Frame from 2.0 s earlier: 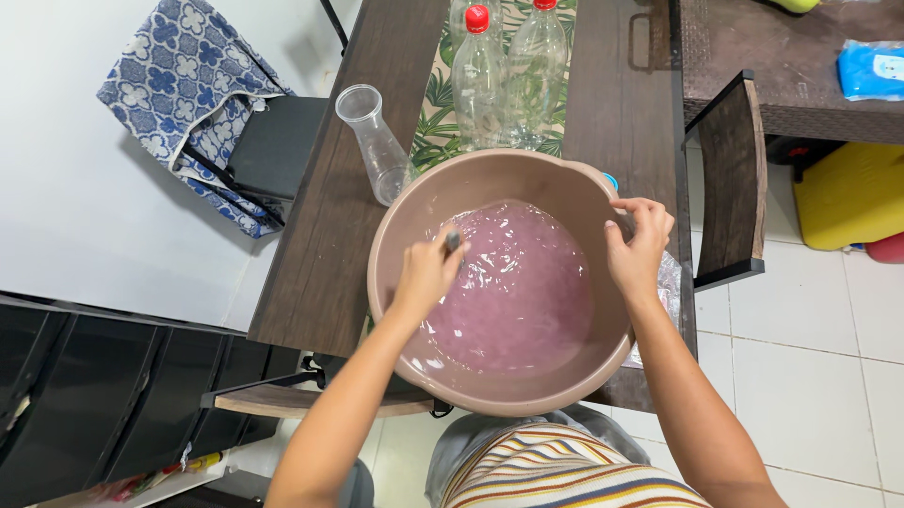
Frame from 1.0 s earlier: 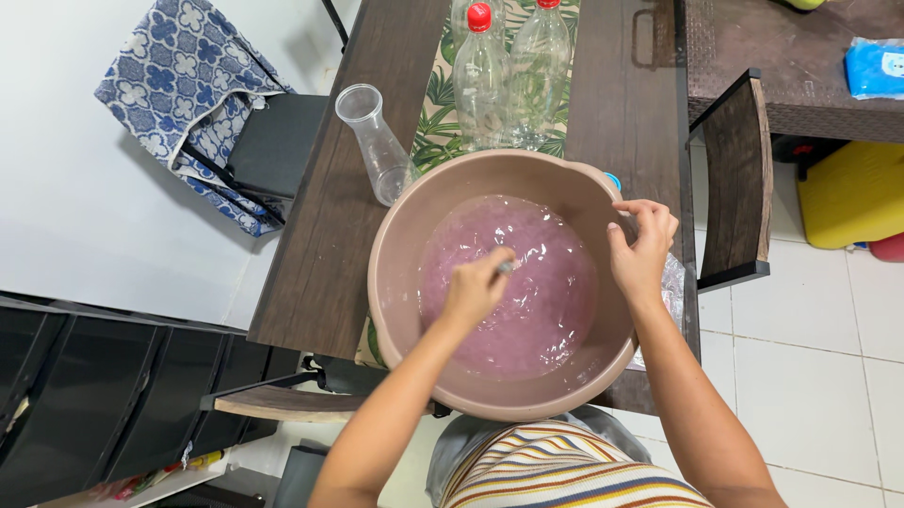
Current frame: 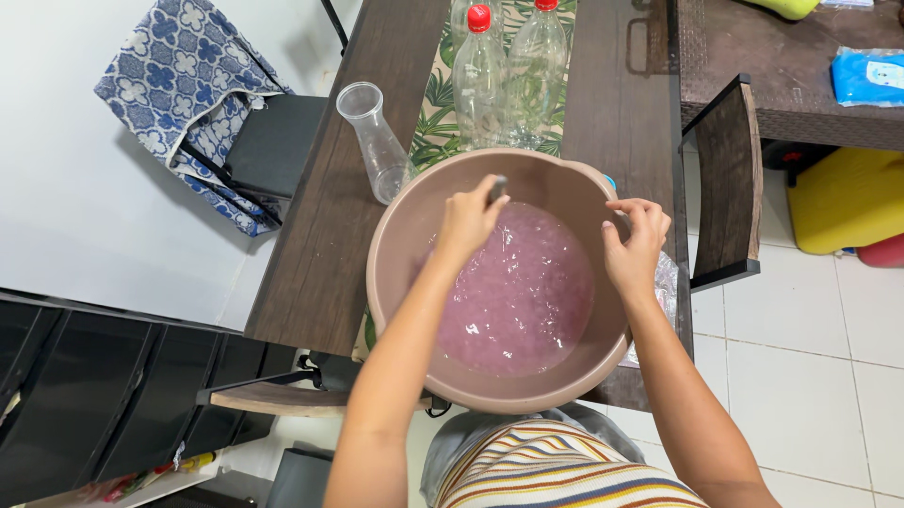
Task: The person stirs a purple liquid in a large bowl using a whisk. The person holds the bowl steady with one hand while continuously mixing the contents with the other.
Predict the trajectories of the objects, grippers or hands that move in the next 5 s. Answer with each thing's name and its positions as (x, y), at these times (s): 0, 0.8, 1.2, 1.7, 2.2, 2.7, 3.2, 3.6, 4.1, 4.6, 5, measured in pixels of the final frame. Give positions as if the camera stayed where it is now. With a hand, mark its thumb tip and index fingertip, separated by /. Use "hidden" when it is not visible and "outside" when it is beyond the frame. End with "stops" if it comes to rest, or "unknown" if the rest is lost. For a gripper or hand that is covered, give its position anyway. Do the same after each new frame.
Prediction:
long gray stirring utensil: (494, 202) (443, 290) (469, 207) (473, 291) (521, 240) (425, 265) (532, 276) (429, 246) (504, 307) (490, 242) (431, 242)
left hand: (506, 197)/(500, 180) (448, 277)/(440, 280) (478, 200)/(471, 195) (475, 282)/(471, 281) (537, 242)/(532, 234) (428, 248)/(422, 250) (540, 279)/(536, 272) (433, 230)/(426, 226) (511, 292)/(508, 287) (491, 235)/(487, 235) (426, 221)/(422, 221)
right hand: (606, 226)/(609, 208) (606, 225)/(609, 207) (606, 225)/(611, 207) (583, 251)/(591, 199) stops

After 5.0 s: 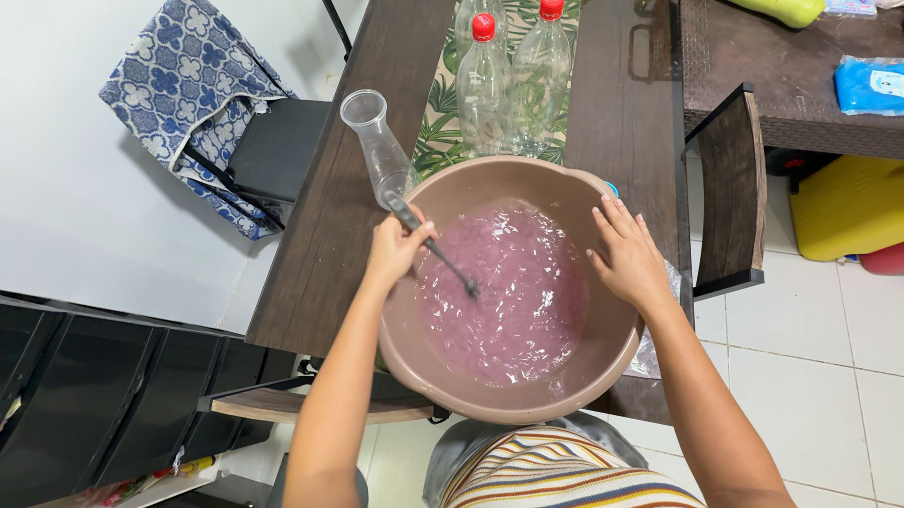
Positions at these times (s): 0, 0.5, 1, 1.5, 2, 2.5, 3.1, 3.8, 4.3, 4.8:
long gray stirring utensil: (434, 247) (437, 259) (447, 276) (487, 278) (484, 223) (441, 223) (522, 282) (467, 226) (505, 290) (463, 236)
left hand: (430, 225)/(425, 225) (430, 231)/(427, 230) (446, 243)/(441, 237) (487, 249)/(483, 244) (472, 201)/(467, 199) (438, 195)/(433, 192) (526, 261)/(521, 259) (469, 217)/(463, 218) (507, 278)/(502, 277) (466, 234)/(459, 230)

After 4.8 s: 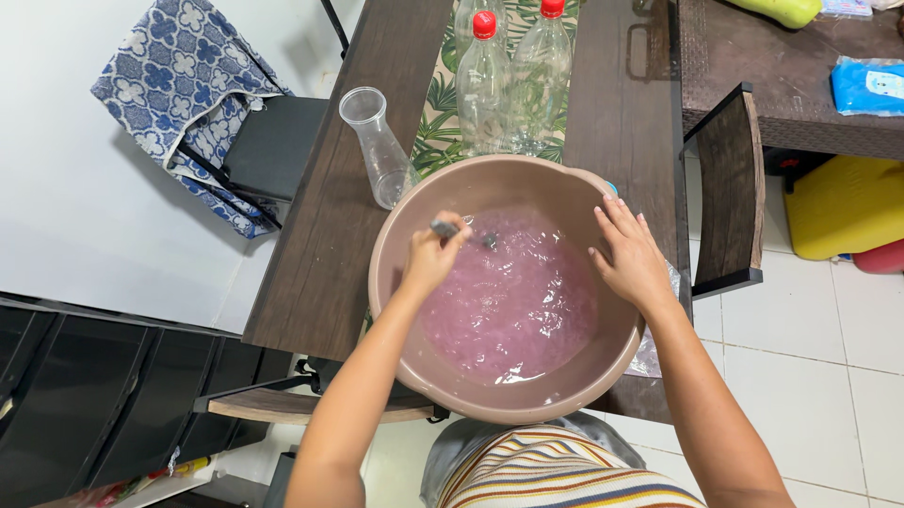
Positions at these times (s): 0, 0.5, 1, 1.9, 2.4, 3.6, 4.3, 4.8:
long gray stirring utensil: (463, 234) (464, 302) (434, 253) (566, 292) (538, 223) (590, 230) (581, 247) (536, 325)
left hand: (467, 232)/(460, 228) (467, 294)/(464, 289) (437, 251)/(433, 244) (427, 251)/(414, 236) (391, 265)/(376, 236) (406, 278)/(389, 238) stops
right hand: (593, 251)/(598, 208) (593, 251)/(598, 208) (594, 251)/(598, 210) (582, 228)/(590, 269) (549, 171)/(547, 205) (629, 178)/(629, 209) (609, 194)/(611, 225) (539, 272)/(554, 301)

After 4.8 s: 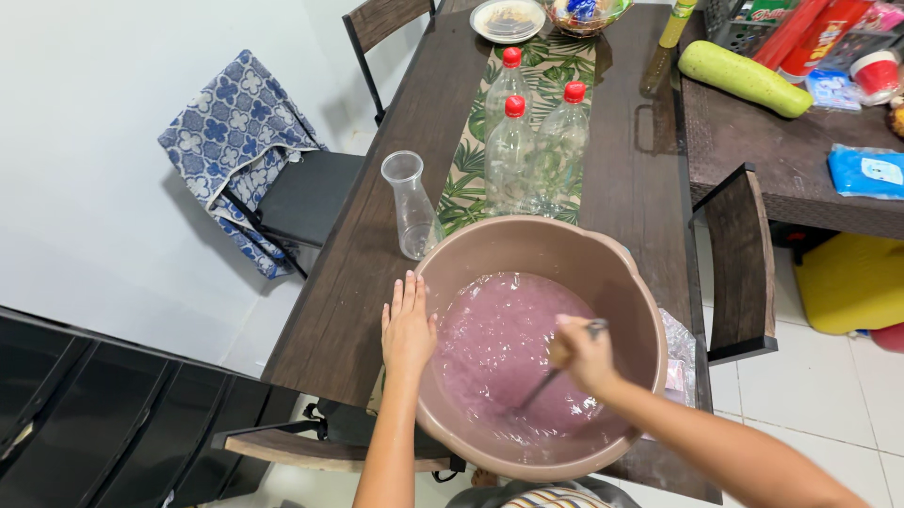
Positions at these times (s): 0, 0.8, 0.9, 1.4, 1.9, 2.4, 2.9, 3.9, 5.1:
long gray stirring utensil: (558, 368) (495, 376) (542, 387) (511, 268) (586, 358) (479, 323) (600, 320) (525, 323) (634, 324)
right hand: (562, 317)/(576, 346) (493, 345)/(505, 372) (540, 351)/(555, 377) (487, 251)/(500, 269) (586, 304)/(600, 331) (464, 308)/(468, 317) (603, 278)/(609, 306) (533, 262)/(542, 289) (658, 327)/(660, 326)

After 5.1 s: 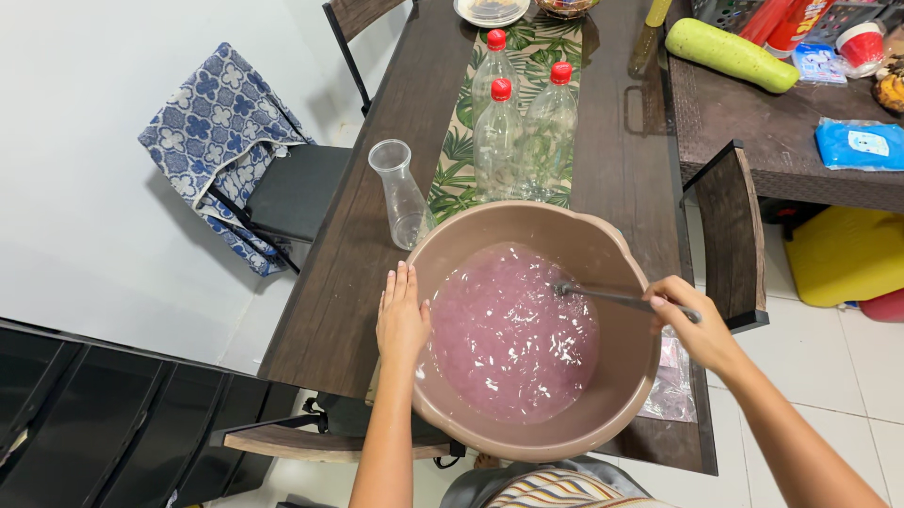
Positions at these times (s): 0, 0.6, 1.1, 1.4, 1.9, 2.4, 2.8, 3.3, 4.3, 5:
long gray stirring utensil: (626, 301) (584, 292) (539, 305) (576, 323) (538, 354) (520, 309) (579, 286) (569, 331) (541, 297) (521, 316)
right hand: (649, 302)/(651, 301) (616, 299)/(618, 297) (575, 310)/(559, 297) (610, 322)/(595, 314) (568, 349)/(557, 341) (553, 312)/(547, 306) (601, 292)/(601, 281) (601, 327)/(603, 327) (567, 304)/(567, 304) (549, 322)/(542, 318)

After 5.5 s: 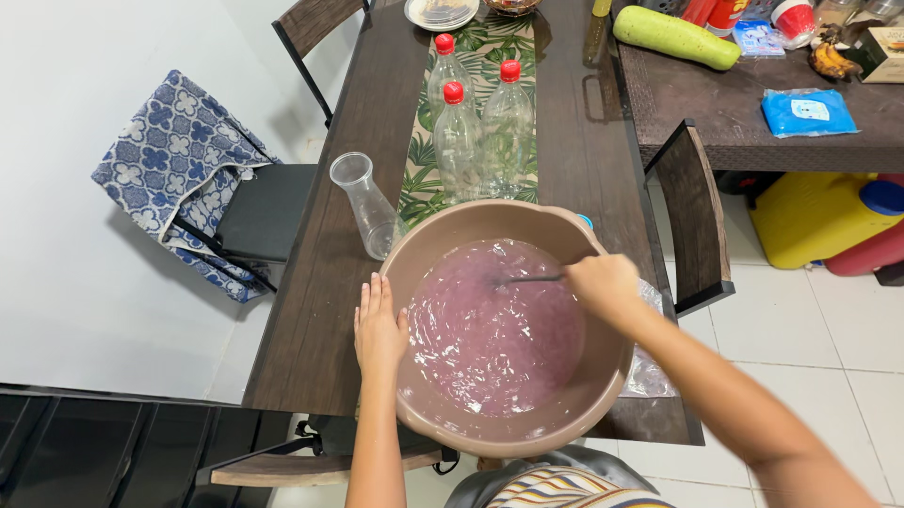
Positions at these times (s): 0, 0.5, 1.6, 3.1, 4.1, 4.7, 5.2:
long gray stirring utensil: (557, 277) (559, 311) (545, 262) (576, 359) (521, 356) (591, 314) (507, 321)
right hand: (575, 284)/(585, 291) (585, 308)/(592, 315) (566, 264)/(570, 263) (600, 351)/(590, 347) (546, 353)/(539, 346) (610, 317)/(619, 317) (540, 310)/(531, 310)

